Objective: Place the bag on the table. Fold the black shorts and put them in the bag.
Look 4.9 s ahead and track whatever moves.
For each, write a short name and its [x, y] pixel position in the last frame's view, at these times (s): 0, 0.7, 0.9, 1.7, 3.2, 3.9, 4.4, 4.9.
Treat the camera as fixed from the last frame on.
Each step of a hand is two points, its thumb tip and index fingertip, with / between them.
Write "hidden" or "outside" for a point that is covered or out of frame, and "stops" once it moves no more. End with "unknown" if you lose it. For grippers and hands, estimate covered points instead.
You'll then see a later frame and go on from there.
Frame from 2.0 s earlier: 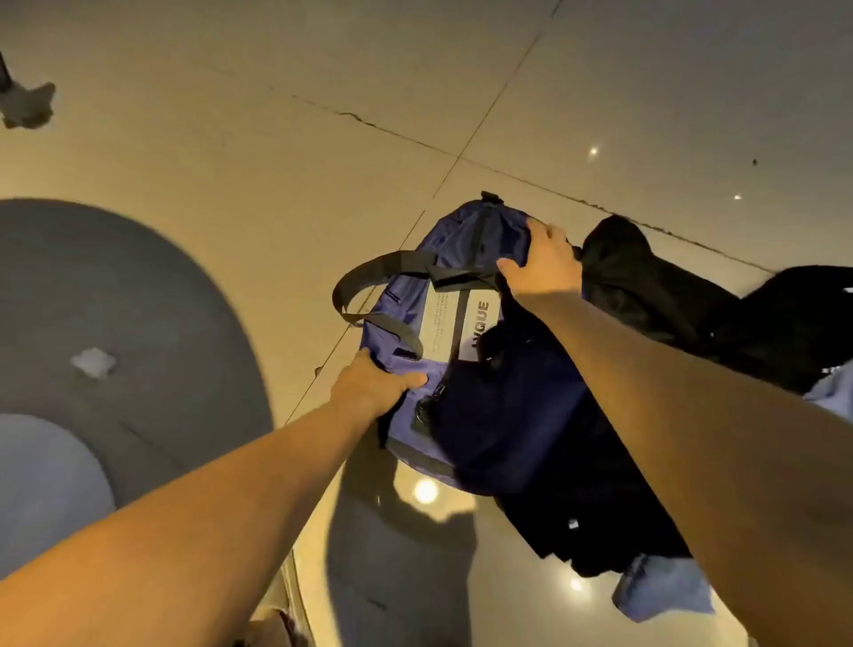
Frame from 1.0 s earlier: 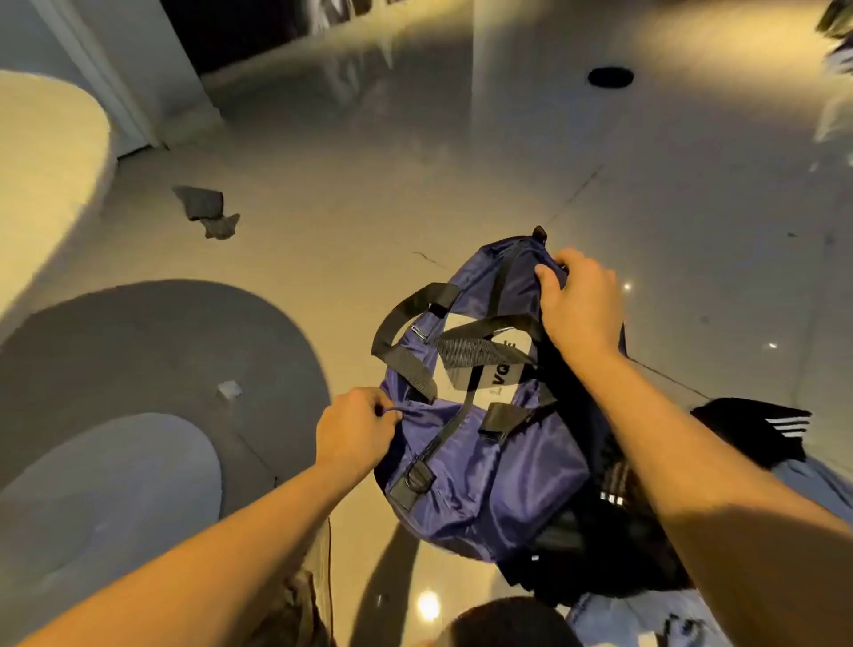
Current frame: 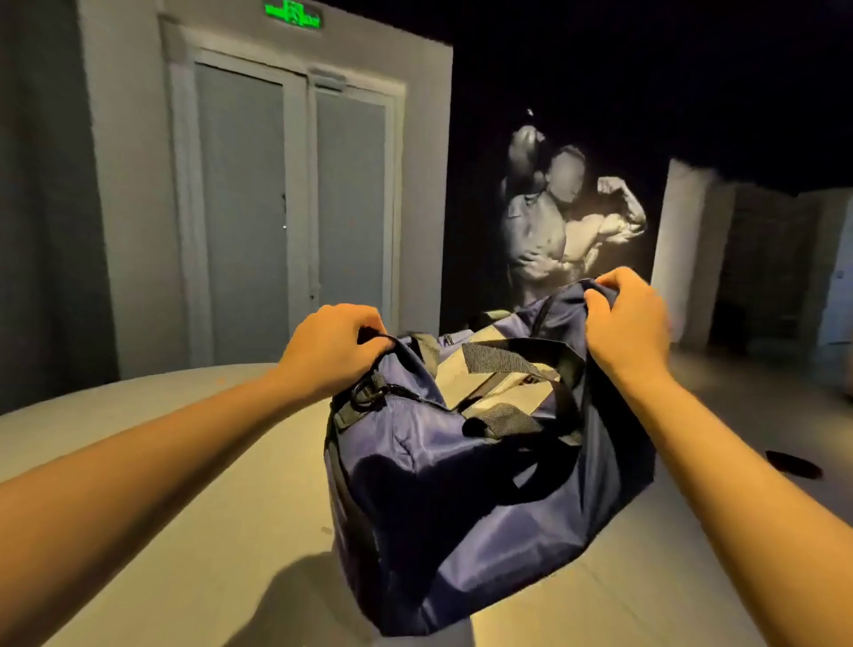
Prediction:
navy blue duffel bag: [480, 460] [161, 473] [101, 521] [72, 458] hidden hidden hidden hidden
left hand: [391, 337]/[384, 347] outside outside [85, 513]/[51, 480] [666, 638]/[661, 615] outside outside outside
right hand: [592, 288]/[593, 293] [259, 309]/[262, 310] [217, 367]/[248, 346] [119, 506]/[137, 461] outside outside outside outside

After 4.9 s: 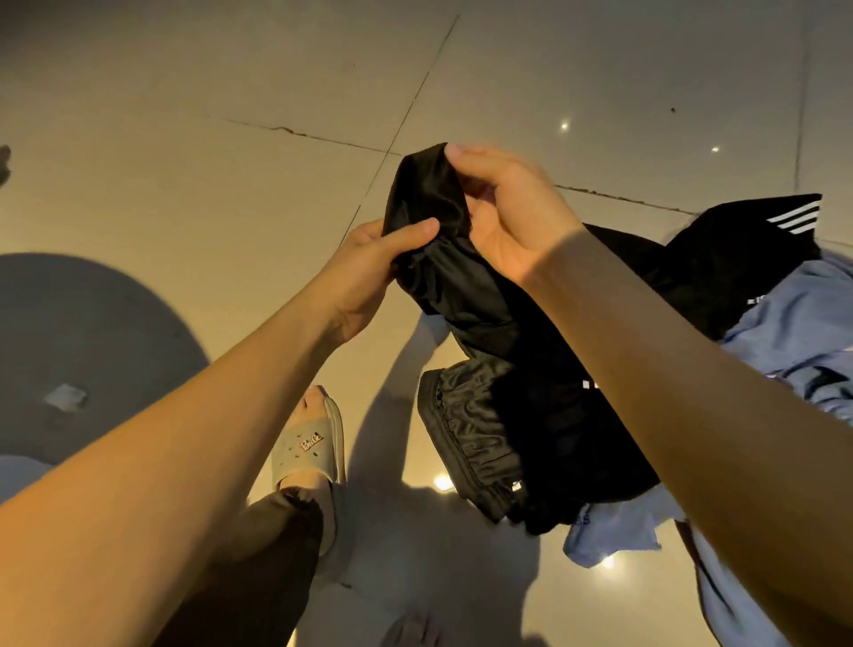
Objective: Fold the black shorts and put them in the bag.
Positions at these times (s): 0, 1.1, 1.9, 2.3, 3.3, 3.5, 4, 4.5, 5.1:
black shorts with white stripes: [686, 267] [686, 267] [686, 267] [686, 267] [686, 267] [616, 289] [621, 299] [528, 255] [514, 276]
black satin garment: [507, 360] [440, 375] [431, 381] [417, 350] [428, 353] [431, 359] [443, 363] [431, 352] [398, 354]
left hand: [433, 229]/[440, 228] [374, 255]/[358, 255] [370, 308]/[360, 309] [375, 254]/[381, 290] [383, 275]/[370, 279] [393, 281]/[378, 284] [407, 291]/[391, 294] [383, 264]/[367, 268] [404, 269]/[400, 287]
right hand: [445, 162]/[433, 166] [470, 262]/[468, 269] [449, 375]/[460, 384] [416, 279]/[415, 278] [515, 321]/[531, 296] [536, 313]/[539, 317] [552, 338]/[551, 335] [517, 137]/[513, 165] [393, 302]/[376, 294]

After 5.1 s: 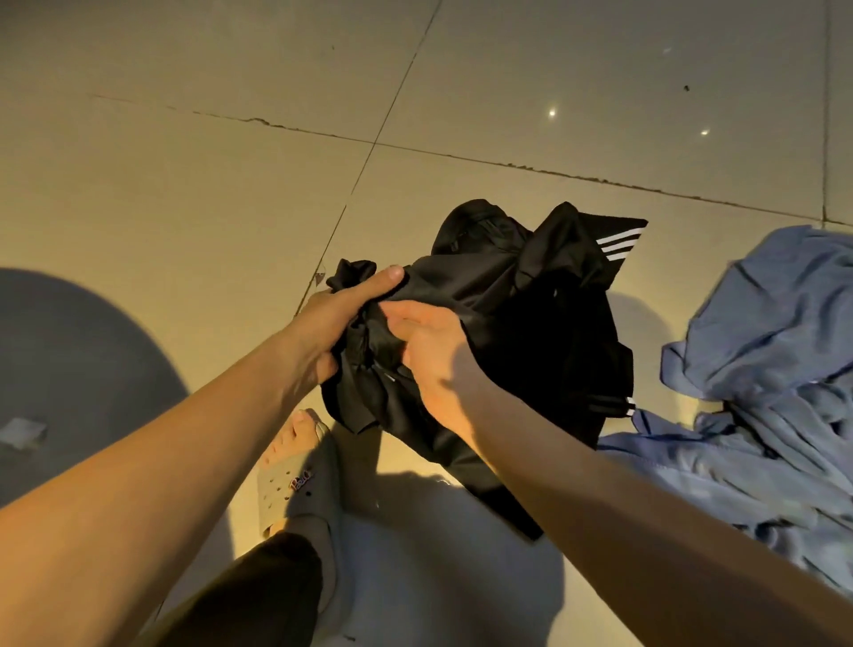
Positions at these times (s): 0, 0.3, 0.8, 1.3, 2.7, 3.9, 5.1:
black shorts with white stripes: [553, 293] [517, 282] [517, 282] [511, 295] hidden hidden hidden
black satin garment: [400, 380] [420, 387] [408, 367] [396, 377] hidden hidden hidden
left hand: [403, 280]/[399, 298] [394, 325]/[381, 320] [379, 287]/[356, 276] [377, 299]/[348, 282] unknown
right hand: [391, 319]/[370, 309] [476, 280]/[455, 272] [441, 348]/[441, 374] [461, 289]/[493, 273] unknown

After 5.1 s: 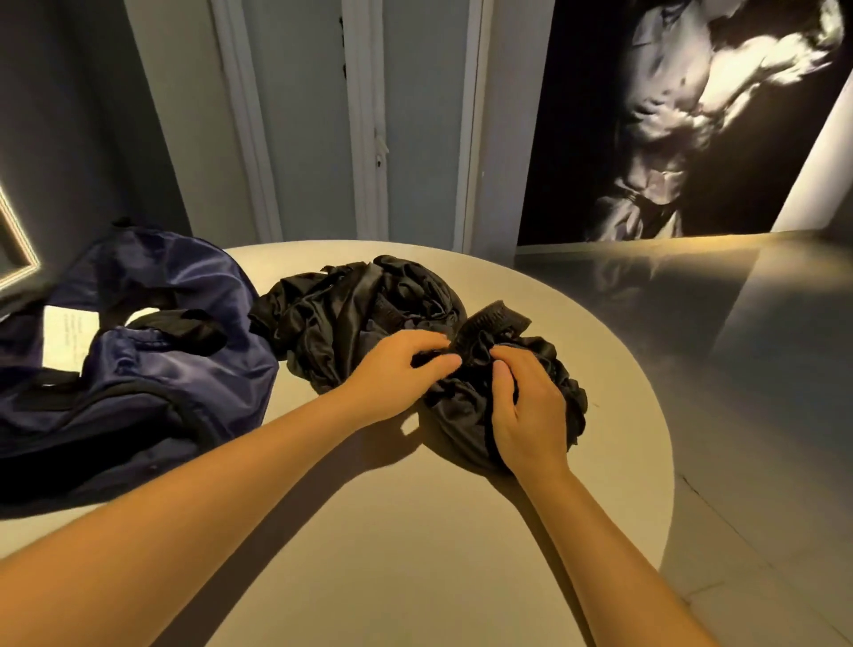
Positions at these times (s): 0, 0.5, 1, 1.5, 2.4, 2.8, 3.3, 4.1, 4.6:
black shorts with white stripes: [500, 394] [493, 434] [521, 521] [458, 478] [339, 564] [321, 578] [381, 534] [371, 526] [347, 458]
left hand: [453, 358]/[458, 349] [450, 409]/[451, 383] [470, 441]/[462, 428] [326, 349]/[325, 384] [227, 451]/[181, 500] [253, 502]/[224, 433] [202, 436]/[189, 444] [315, 336]/[335, 360] [310, 353]/[317, 368]
right hand: [502, 362]/[491, 351] [550, 366]/[519, 385] [531, 412]/[512, 428] [484, 336]/[498, 375] [456, 419]/[496, 460] [348, 431]/[404, 449] [432, 362]/[413, 377] [412, 348]/[418, 366] [389, 263]/[368, 283]

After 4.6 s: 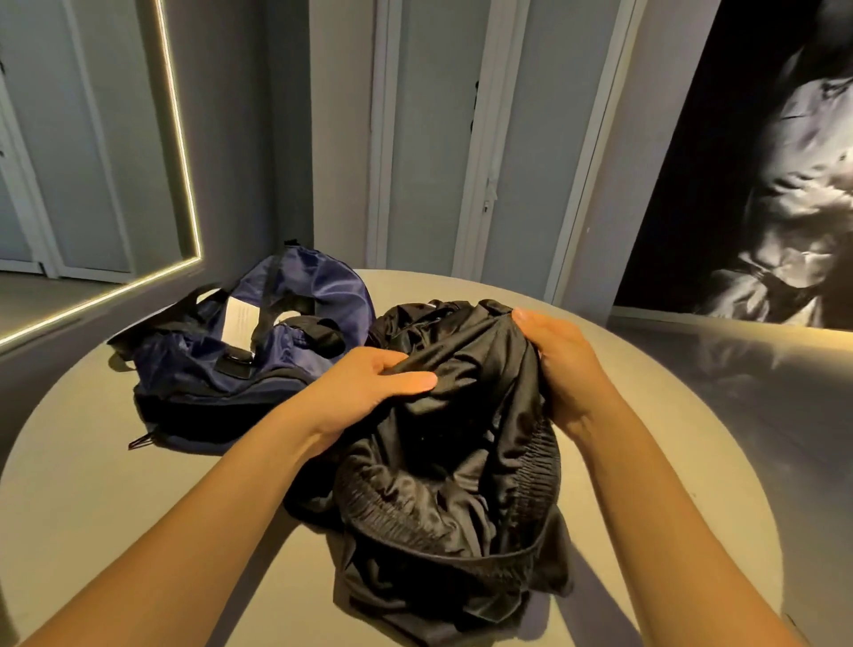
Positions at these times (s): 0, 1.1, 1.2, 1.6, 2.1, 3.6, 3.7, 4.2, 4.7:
black shorts with white stripes: [446, 474] [457, 497] [454, 498] [441, 490] [443, 455] [447, 463] [448, 472] [489, 476] [468, 487]
left hand: [436, 376]/[434, 389] [465, 429]/[446, 413] [461, 426]/[444, 430] [415, 365]/[409, 383] [378, 354]/[379, 376] [359, 365]/[358, 391] [368, 369]/[363, 392] [462, 482]/[448, 440] [413, 398]/[410, 412]
right hand: [512, 312]/[489, 325] [510, 359]/[484, 372] [510, 357]/[485, 365] [506, 363]/[512, 369] [545, 362]/[540, 367] [531, 369]/[515, 400] [519, 361]/[488, 393] [589, 372]/[571, 364] [463, 446]/[468, 449]

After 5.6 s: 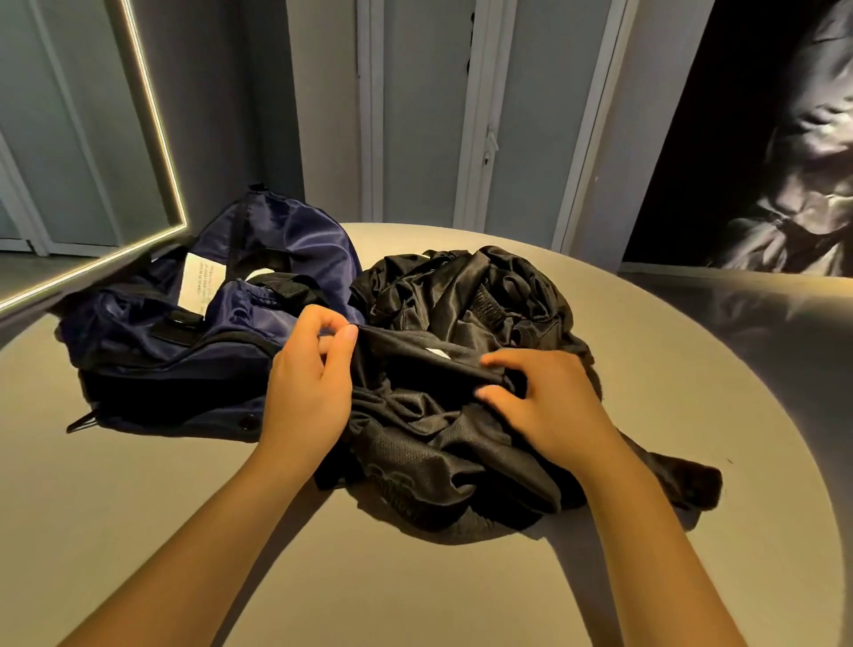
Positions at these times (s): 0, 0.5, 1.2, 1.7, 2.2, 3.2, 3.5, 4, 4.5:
black shorts with white stripes: [453, 440] [490, 456] [425, 421] [469, 418] [455, 432] [439, 395] [479, 396] [506, 402] [450, 397]
left hand: [350, 324]/[348, 341] [449, 457]/[433, 435] [318, 323]/[320, 335] [349, 328]/[341, 318] [401, 496]/[401, 465] [316, 313]/[294, 351] [320, 307]/[316, 318] [491, 437]/[439, 427] [345, 300]/[345, 315]
right hand: [479, 382]/[476, 360] [544, 358]/[540, 363] [447, 415]/[450, 393] [600, 329]/[591, 324] [470, 470]/[472, 453] [474, 370]/[476, 384] [567, 325]/[561, 334] [572, 343]/[563, 348] [518, 314]/[526, 326]

